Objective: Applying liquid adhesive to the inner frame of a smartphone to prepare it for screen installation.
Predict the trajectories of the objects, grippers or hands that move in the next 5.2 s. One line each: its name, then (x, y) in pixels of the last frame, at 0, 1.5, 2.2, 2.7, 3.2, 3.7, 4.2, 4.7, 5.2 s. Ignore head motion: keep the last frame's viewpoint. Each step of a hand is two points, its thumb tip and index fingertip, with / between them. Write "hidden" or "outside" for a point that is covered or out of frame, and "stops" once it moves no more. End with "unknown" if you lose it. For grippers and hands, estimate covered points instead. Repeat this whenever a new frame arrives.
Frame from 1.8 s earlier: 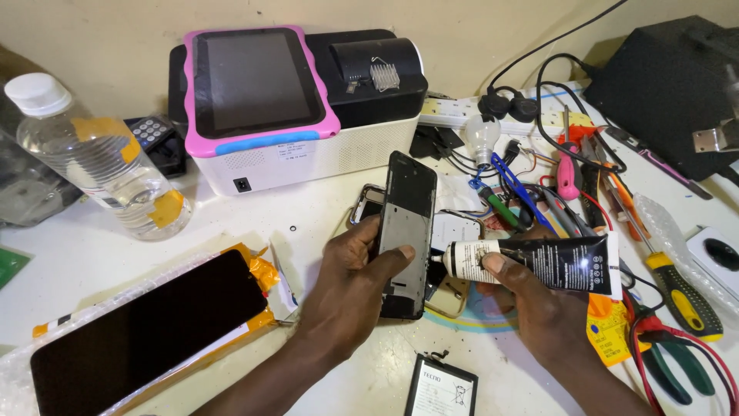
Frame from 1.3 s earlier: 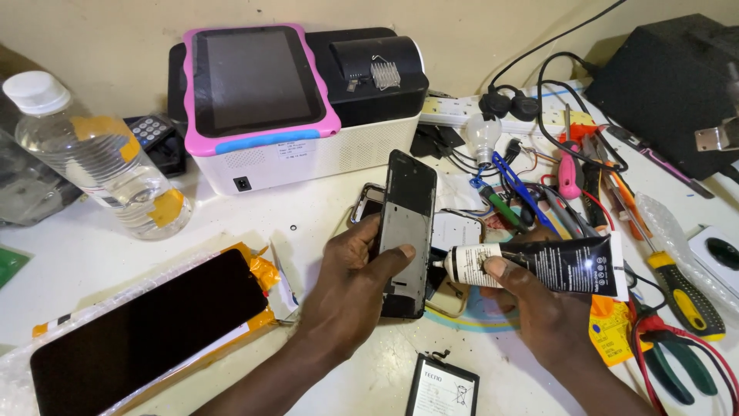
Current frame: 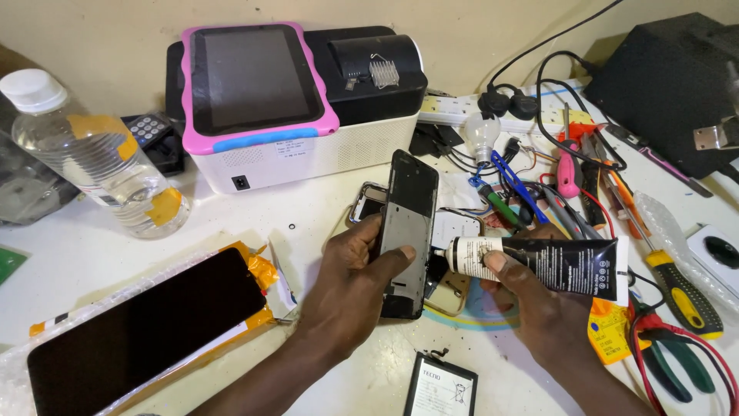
gray and black smartphone frame: (406, 233) (408, 235) (388, 249) (395, 262) (380, 281) (366, 278) (370, 286) stops
black and white adhesive tube: (536, 263) (536, 256) (554, 252) (554, 254) (527, 254) (509, 275) (504, 277) (507, 274) (506, 269)
left hand: (410, 249)/(430, 228) (410, 249)/(431, 229) (383, 277)/(400, 202) (383, 217)/(396, 213) (392, 245)/(379, 214) (380, 199)/(377, 247) (382, 211)/(399, 216) (382, 210)/(399, 221) (382, 209)/(399, 207)
right hand: (494, 271)/(505, 245) (496, 248)/(512, 232) (522, 250)/(521, 253) (525, 256)/(514, 249) (492, 259)/(503, 244) (480, 287)/(480, 278) (464, 287)/(482, 274) (469, 286)/(475, 290) (468, 279)/(476, 283)

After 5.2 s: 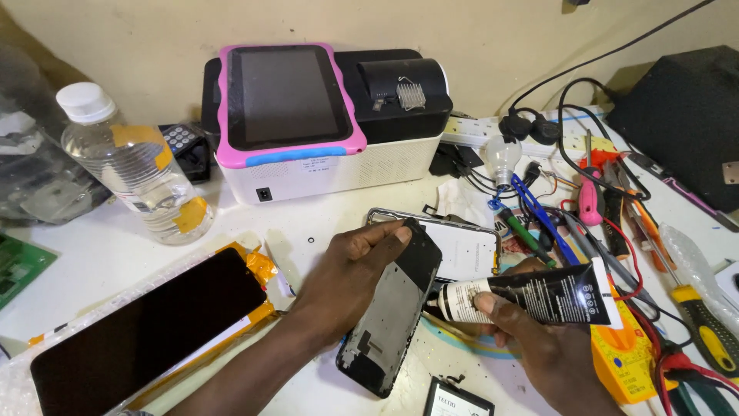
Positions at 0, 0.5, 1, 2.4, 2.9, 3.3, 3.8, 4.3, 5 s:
black and white adhesive tube: (528, 297) (529, 299) (530, 294) (537, 287) stops
left hand: (407, 231)/(423, 228) (407, 230)/(424, 237) (408, 231)/(424, 248) (409, 229)/(424, 246) (409, 229)/(428, 244) (410, 230)/(428, 243) (411, 231)/(428, 236) (410, 230)/(428, 243) (411, 230)/(428, 234)
right hand: (488, 305)/(495, 309) (486, 301)/(496, 298) (489, 295)/(502, 293) (495, 287)/(490, 290) (494, 286)/(499, 288) (493, 284)/(491, 286) (495, 276)/(493, 291) (492, 279)/(502, 274) (496, 277)/(494, 293)

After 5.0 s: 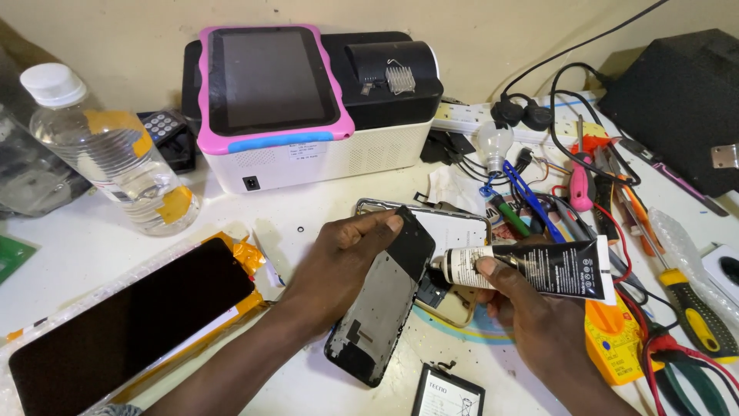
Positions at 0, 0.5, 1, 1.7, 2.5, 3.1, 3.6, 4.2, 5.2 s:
gray and black smartphone frame: (382, 295) (387, 304) (361, 333) stops
black and white adhesive tube: (527, 268) (563, 263) (547, 276) (533, 276) (534, 275) (533, 273) (534, 273) (535, 276) (533, 281)
left hand: (399, 217)/(417, 221) (391, 262)/(392, 241) (405, 276)/(423, 247) (405, 275)/(422, 255) stops
right hand: (486, 263)/(484, 279) (545, 266)/(536, 277) (510, 277)/(514, 287) (491, 282)/(491, 292) (491, 276)/(496, 280) (491, 273)/(502, 268) (491, 274)/(498, 275) (492, 277)/(507, 274) (489, 279)/(504, 284)

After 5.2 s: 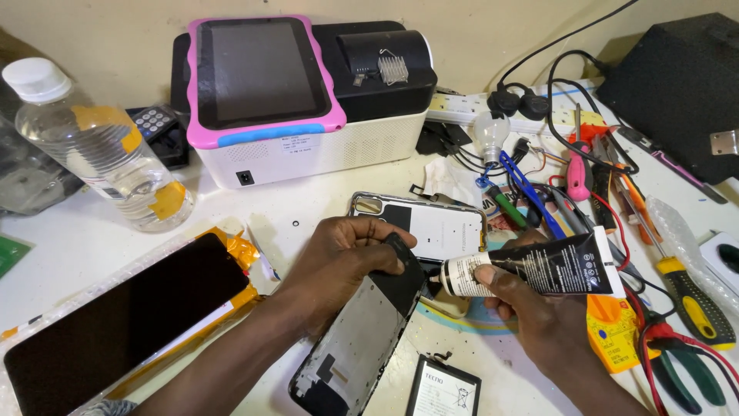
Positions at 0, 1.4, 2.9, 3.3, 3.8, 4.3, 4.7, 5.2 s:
black and white adhesive tube: (529, 270) (529, 275) (526, 277) (526, 277) (526, 277) (527, 276) (533, 280) (524, 288)
right hand: (485, 269)/(500, 274) (482, 276)/(490, 295) (483, 282)/(487, 283) (482, 278)/(483, 284) (485, 279)/(482, 284) (485, 279)/(485, 286) (492, 283)/(487, 286) (474, 290)/(495, 317)

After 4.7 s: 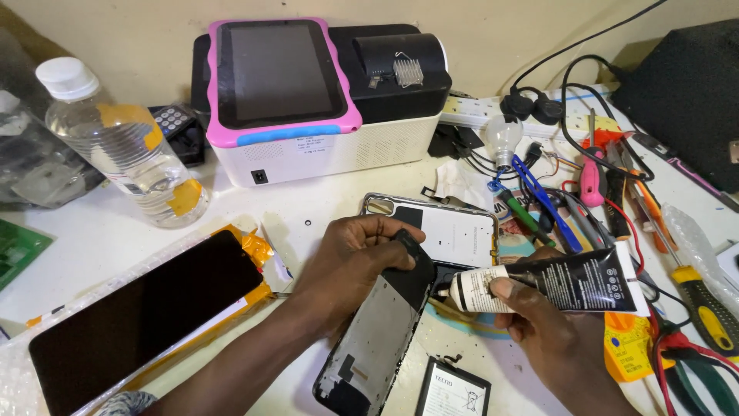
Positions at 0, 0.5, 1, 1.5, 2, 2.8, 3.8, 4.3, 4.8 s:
black and white adhesive tube: (545, 284) (536, 293) (534, 293) (536, 289) (535, 291) (530, 301) (531, 303) (528, 307) (537, 305)
right hand: (502, 287)/(498, 289) (485, 293)/(505, 321) (493, 331)/(486, 308) (492, 286)/(500, 308) (489, 291)/(507, 338) (485, 305)/(511, 308) (486, 305)/(508, 313) (484, 311)/(497, 310) (491, 306)/(504, 303)

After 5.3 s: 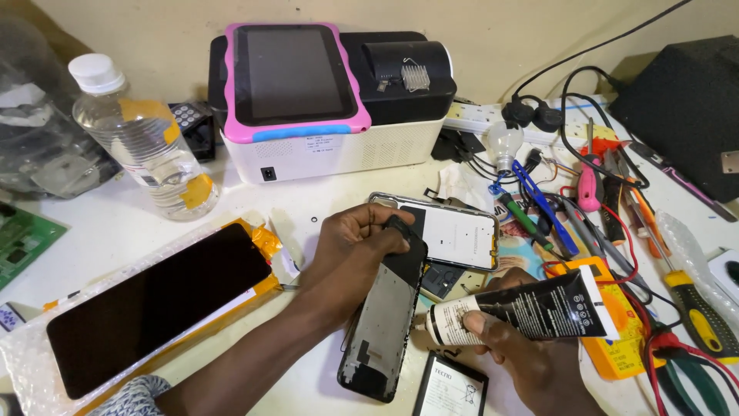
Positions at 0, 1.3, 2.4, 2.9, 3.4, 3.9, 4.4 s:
gray and black smartphone frame: (385, 307) (384, 308) (384, 308) (441, 255) (428, 228) (434, 216) (445, 219)
black and white adhesive tube: (517, 313) (519, 312) (516, 312) (597, 266) (633, 261) (604, 263) (557, 279)
left hand: (404, 242)/(415, 224) (401, 242)/(413, 223) (402, 243)/(414, 223) (406, 215)/(413, 204) (398, 232)/(380, 209) (406, 233)/(380, 204) (417, 246)/(406, 219)
right hand: (473, 316)/(498, 318) (476, 313)/(499, 316) (475, 315)/(496, 312) (572, 258)/(547, 261) (606, 250)/(582, 252) (593, 263)/(581, 270) (534, 287)/(529, 309)

